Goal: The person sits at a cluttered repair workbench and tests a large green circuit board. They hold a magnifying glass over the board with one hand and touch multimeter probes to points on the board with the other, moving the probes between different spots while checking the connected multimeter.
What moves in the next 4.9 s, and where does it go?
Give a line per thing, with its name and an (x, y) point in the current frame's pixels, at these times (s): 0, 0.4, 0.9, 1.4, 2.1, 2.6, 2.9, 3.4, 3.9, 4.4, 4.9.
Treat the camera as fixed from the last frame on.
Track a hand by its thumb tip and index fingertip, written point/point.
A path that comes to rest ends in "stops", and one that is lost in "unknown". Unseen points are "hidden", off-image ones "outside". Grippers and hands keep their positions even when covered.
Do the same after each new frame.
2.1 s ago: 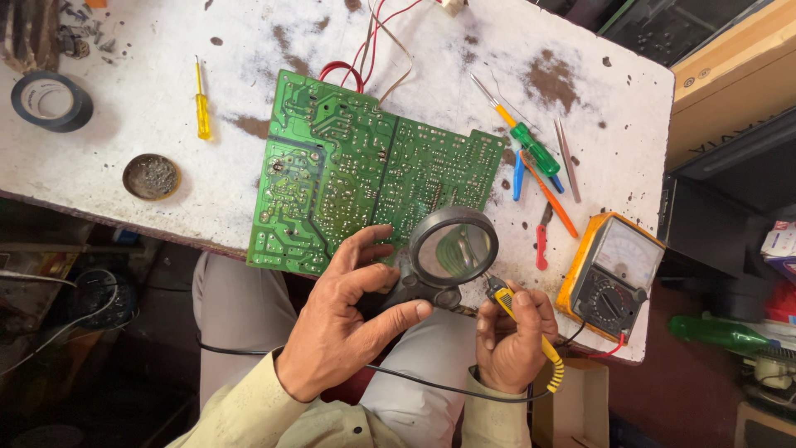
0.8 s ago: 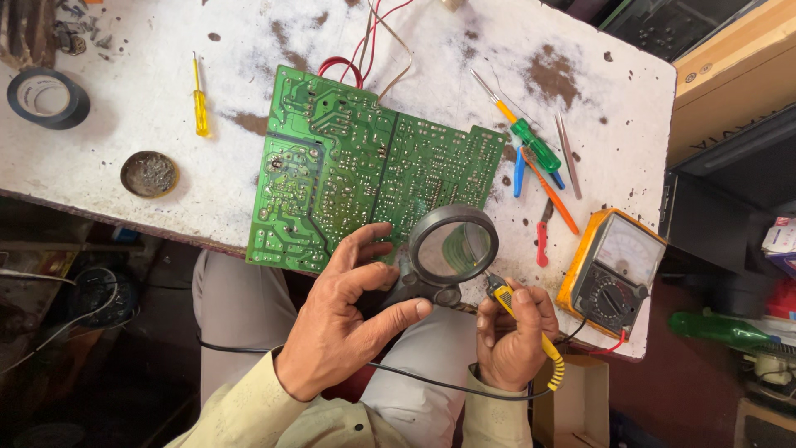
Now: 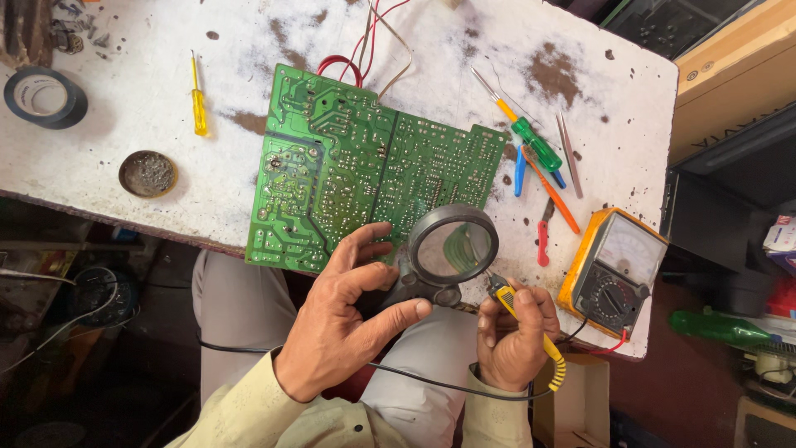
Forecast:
black magnifying glass: (440, 259) (440, 259) (438, 259) (423, 255) (425, 254) (440, 258) stops
yellow-handled soldering iron: (507, 296) (507, 295) (526, 313) (554, 364) (542, 347) (527, 313) (514, 302) (511, 297) (511, 297) (515, 298) (515, 301)
right hand: (528, 294)/(514, 290) (526, 294)/(513, 289) (549, 312)/(535, 308) (563, 371)/(564, 358) (549, 355)/(553, 342) (549, 312)/(539, 307) (531, 298)/(522, 296) (528, 293)/(519, 290) (528, 294)/(517, 289) (534, 296)/(522, 290) (534, 299)/(522, 294)

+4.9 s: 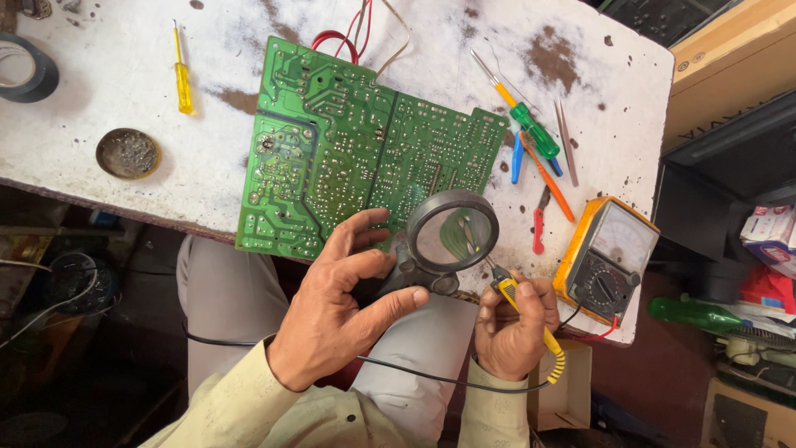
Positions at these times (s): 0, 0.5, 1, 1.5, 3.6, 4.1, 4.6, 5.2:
black magnifying glass: (439, 246) (439, 246) (439, 246) (439, 246) hidden hidden (380, 219) (427, 227)
yellow-handled soldering iron: (510, 289) (507, 288) (504, 286) (505, 287) outside outside outside (408, 269)
right hand: (528, 286)/(516, 282) (525, 287)/(515, 282) (523, 282)/(511, 279) (525, 283)/(514, 280) outside outside outside (415, 278)/(415, 243)

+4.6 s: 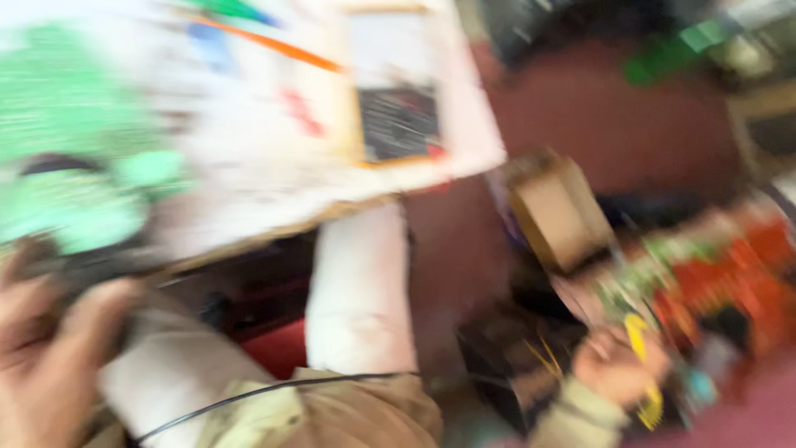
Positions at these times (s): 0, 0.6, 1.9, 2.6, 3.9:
black magnifying glass: (68, 230) (109, 207) (126, 227) (134, 223) (136, 228)
yellow-handled soldering iron: (636, 331) outside (397, 166) (323, 204) (319, 205)
left hand: (141, 297)/(104, 283) (158, 275)/(137, 244) (139, 292)/(126, 288) (150, 289)/(127, 279) (150, 298)/(134, 287)
right hand: (662, 334)/(641, 329) outside (421, 149)/(402, 171) (332, 195)/(328, 189) (328, 193)/(326, 194)

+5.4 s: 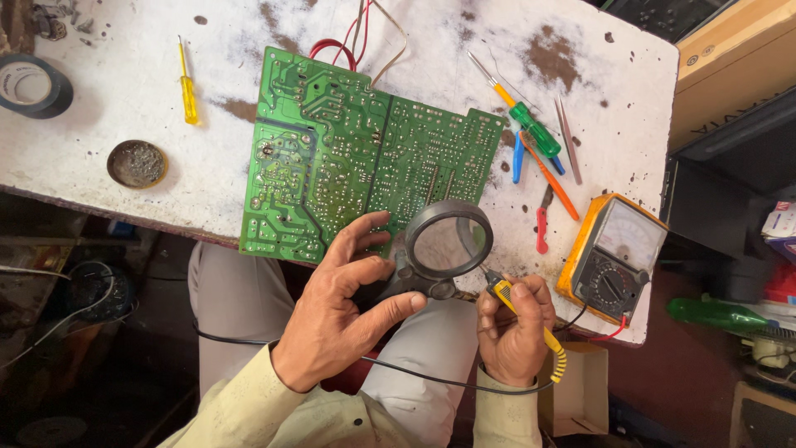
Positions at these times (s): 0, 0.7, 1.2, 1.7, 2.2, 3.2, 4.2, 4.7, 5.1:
yellow-handled soldering iron: (504, 290) (507, 293) (513, 296) (554, 341) (540, 331) (511, 291) stops
right hand: (523, 289)/(511, 289) (524, 290)/(514, 290) (533, 295)/(525, 292) (566, 347)/(565, 338) (549, 336)/(549, 327) (528, 289)/(517, 287) (531, 285)/(520, 284) stops

